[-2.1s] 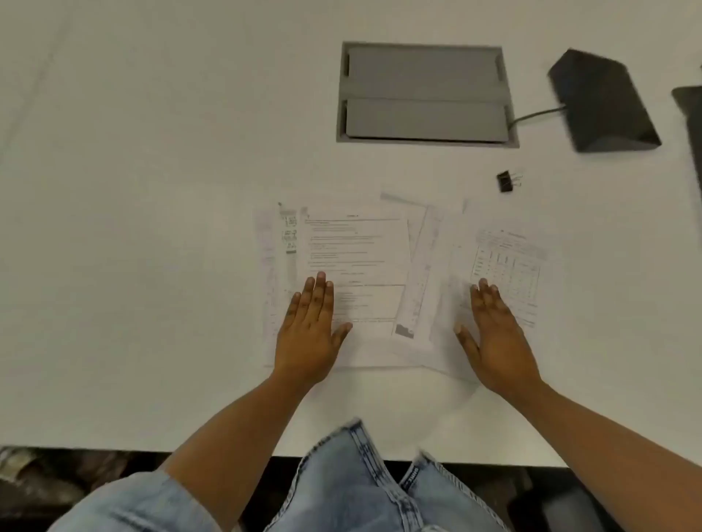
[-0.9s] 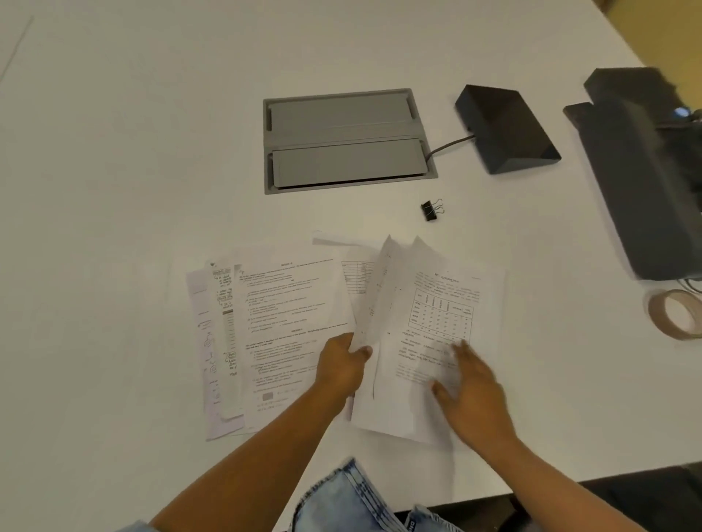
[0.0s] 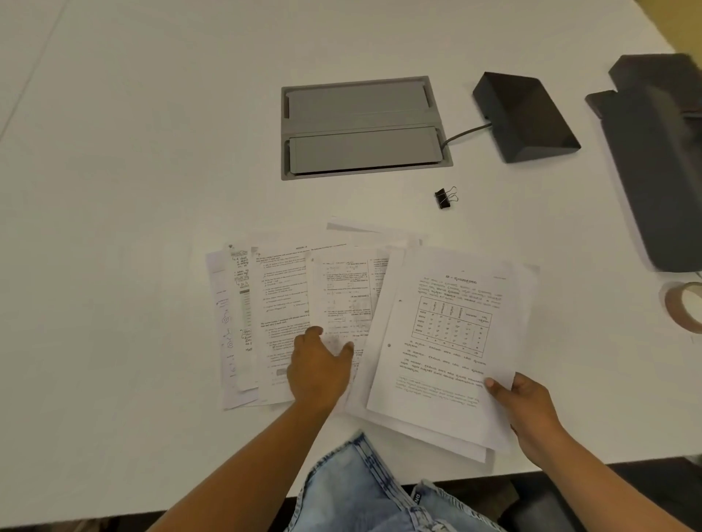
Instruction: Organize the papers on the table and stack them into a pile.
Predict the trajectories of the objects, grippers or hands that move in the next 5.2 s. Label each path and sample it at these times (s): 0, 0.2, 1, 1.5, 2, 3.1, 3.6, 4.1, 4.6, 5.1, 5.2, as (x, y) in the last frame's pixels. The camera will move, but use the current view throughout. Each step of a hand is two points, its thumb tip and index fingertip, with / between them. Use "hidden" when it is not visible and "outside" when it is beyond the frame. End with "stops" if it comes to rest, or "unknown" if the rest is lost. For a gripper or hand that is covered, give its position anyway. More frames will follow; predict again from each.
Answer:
stack of printed white papers: (441, 346) (442, 339) (445, 341) (440, 323) (409, 322) (367, 310) (323, 323) (224, 339) (203, 352) (170, 354) (166, 355)
left hand: (351, 341)/(319, 327) (355, 360)/(315, 338) (319, 338)/(327, 347) (322, 348)/(324, 337) (323, 329)/(342, 326) (314, 328)/(305, 306) (271, 349)/(281, 341) (182, 374)/(194, 367) (161, 388)/(171, 381) (130, 392)/(138, 384) (126, 393)/(135, 383)
right hand: (486, 380)/(484, 374) (485, 376)/(482, 368) (499, 378)/(497, 368) (489, 356)/(483, 343) (457, 336)/(453, 316) (385, 340)/(387, 308) (398, 312)/(379, 319) (396, 358)/(435, 343) (380, 345)/(386, 339) (331, 362)/(370, 342) (335, 357)/(362, 344)

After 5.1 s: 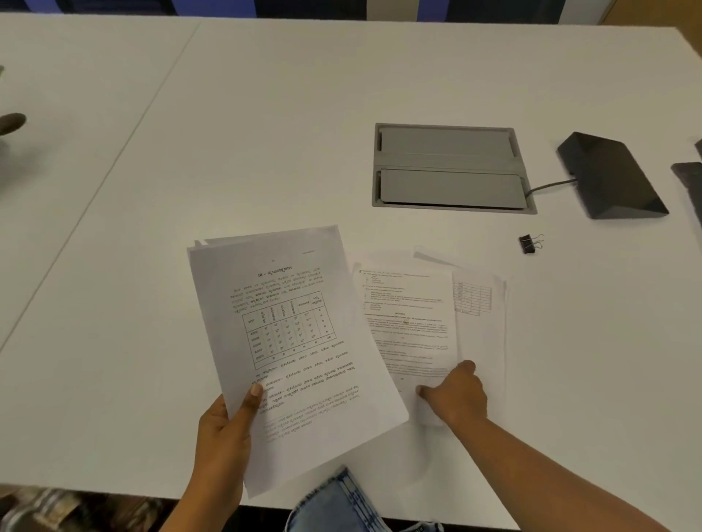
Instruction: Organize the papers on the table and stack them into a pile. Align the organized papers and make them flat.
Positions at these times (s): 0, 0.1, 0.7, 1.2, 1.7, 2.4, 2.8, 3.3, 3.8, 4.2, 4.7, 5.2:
stack of printed white papers: (294, 353) (290, 354) (301, 347) (309, 346) (307, 338) (461, 335) (463, 316) (470, 316) (473, 324) (459, 332) (469, 356) (493, 354)
left hand: (260, 382)/(266, 376) (256, 383)/(262, 375) (269, 374)/(275, 368) (276, 372)/(282, 366) (274, 362)/(276, 356) (360, 358)/(365, 355) (395, 321)/(413, 315) (429, 304)/(425, 286) (415, 324)/(423, 299) (410, 329)/(409, 313) (349, 338)/(328, 328) (349, 350)/(316, 345)
right hand: (415, 386)/(452, 373) (419, 382)/(444, 374) (487, 396)/(499, 395) (489, 401)/(498, 397) (533, 401)/(536, 385) (534, 389)/(524, 364) (504, 369)/(500, 344) (500, 315)/(503, 294) (502, 341)/(501, 329) (483, 349)/(485, 330) (516, 377)/(506, 370) (527, 385)/(521, 380)

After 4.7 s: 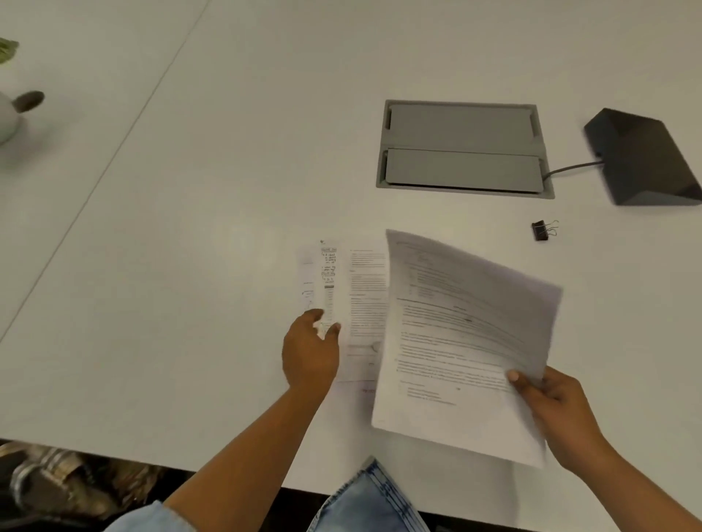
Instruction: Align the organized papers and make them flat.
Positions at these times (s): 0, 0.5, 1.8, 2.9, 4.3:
stack of printed white papers: (463, 346) (488, 345) (491, 341) (474, 348) (422, 354)
left hand: (338, 321)/(319, 310) (340, 333)/(308, 327) (292, 312)/(301, 319) (216, 322)/(215, 317) (353, 345)/(355, 329)
right hand: (510, 370)/(501, 362) (521, 379)/(516, 373) (537, 389)/(517, 370) (517, 388)/(508, 379) (519, 348)/(492, 340)

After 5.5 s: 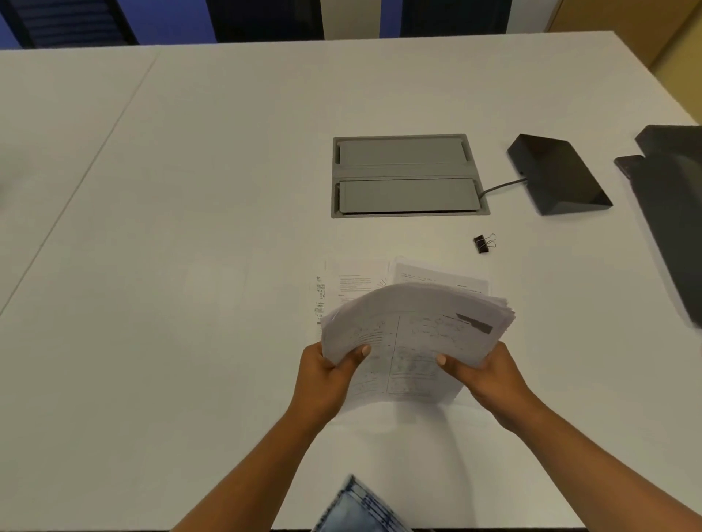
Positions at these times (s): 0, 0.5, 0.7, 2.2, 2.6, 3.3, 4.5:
stack of printed white papers: (406, 342) (441, 366) (488, 356) (489, 369) (471, 366) (402, 335) (414, 313)
left hand: (367, 345)/(363, 329) (348, 326)/(351, 330) (342, 365)/(300, 364) (309, 338)/(314, 333) (241, 348)/(243, 336) (328, 357)/(344, 354) (376, 322)/(364, 299)
right hand: (436, 355)/(440, 322) (487, 378)/(480, 379) (521, 381)/(516, 377) (528, 392)/(525, 389) (511, 391)/(504, 386) (456, 358)/(444, 354) (442, 327)/(445, 309)

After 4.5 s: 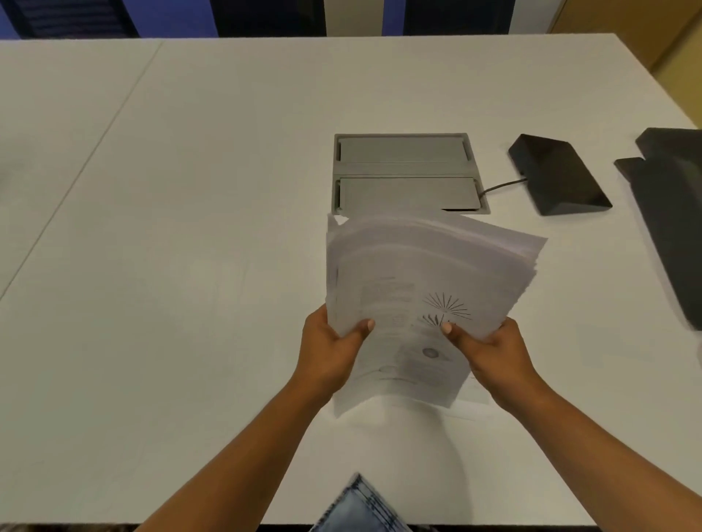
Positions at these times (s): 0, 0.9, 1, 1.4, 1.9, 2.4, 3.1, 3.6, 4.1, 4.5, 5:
stack of printed white papers: (415, 309) (382, 312) (383, 321) (326, 351) (288, 357) (260, 362) (389, 340) (417, 275) (396, 237) (398, 245) (400, 253)
left hand: (376, 317)/(364, 295) (336, 313)/(336, 304) (342, 320)/(342, 308) (289, 348)/(290, 340) (260, 357)/(259, 348) (234, 362)/(233, 357) (315, 348)/(325, 336) (368, 313)/(370, 296) (356, 246)/(351, 224) (366, 241)/(359, 217) (371, 226)/(369, 208)
right hand: (442, 323)/(445, 305) (437, 327)/(425, 324) (440, 323)/(428, 320) (463, 356)/(500, 351) (452, 381)/(486, 375) (485, 366)/(490, 359) (448, 371)/(450, 338) (435, 313)/(439, 284) (424, 253)/(429, 232) (424, 266)/(429, 242) (423, 283)/(425, 259)

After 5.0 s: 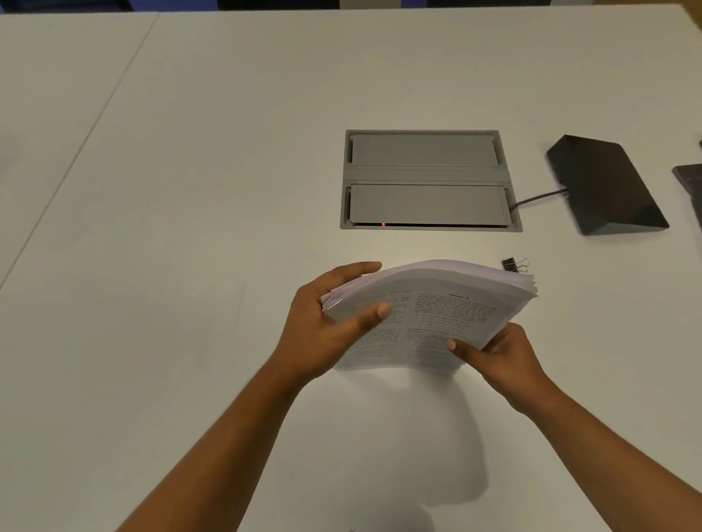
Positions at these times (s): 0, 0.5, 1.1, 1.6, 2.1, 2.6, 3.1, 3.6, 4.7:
stack of printed white papers: (422, 316) (398, 296) (434, 277) (431, 291) (426, 283) (453, 267) (439, 241) (434, 248) (419, 317)
left hand: (388, 295)/(386, 267) (335, 289)/(325, 270) (356, 282)/(362, 259) (355, 290)/(358, 277) (353, 283)/(358, 267) (377, 226)/(340, 179) (393, 238)/(393, 205) (396, 255)/(392, 220) (383, 257)/(386, 251)
right hand: (447, 342)/(451, 313) (454, 342)/(444, 328) (484, 303)/(489, 276) (487, 306)/(490, 282) (485, 302)/(500, 261) (482, 251)/(468, 239) (477, 272)/(476, 252) (456, 266)/(464, 238) (445, 340)/(436, 326)

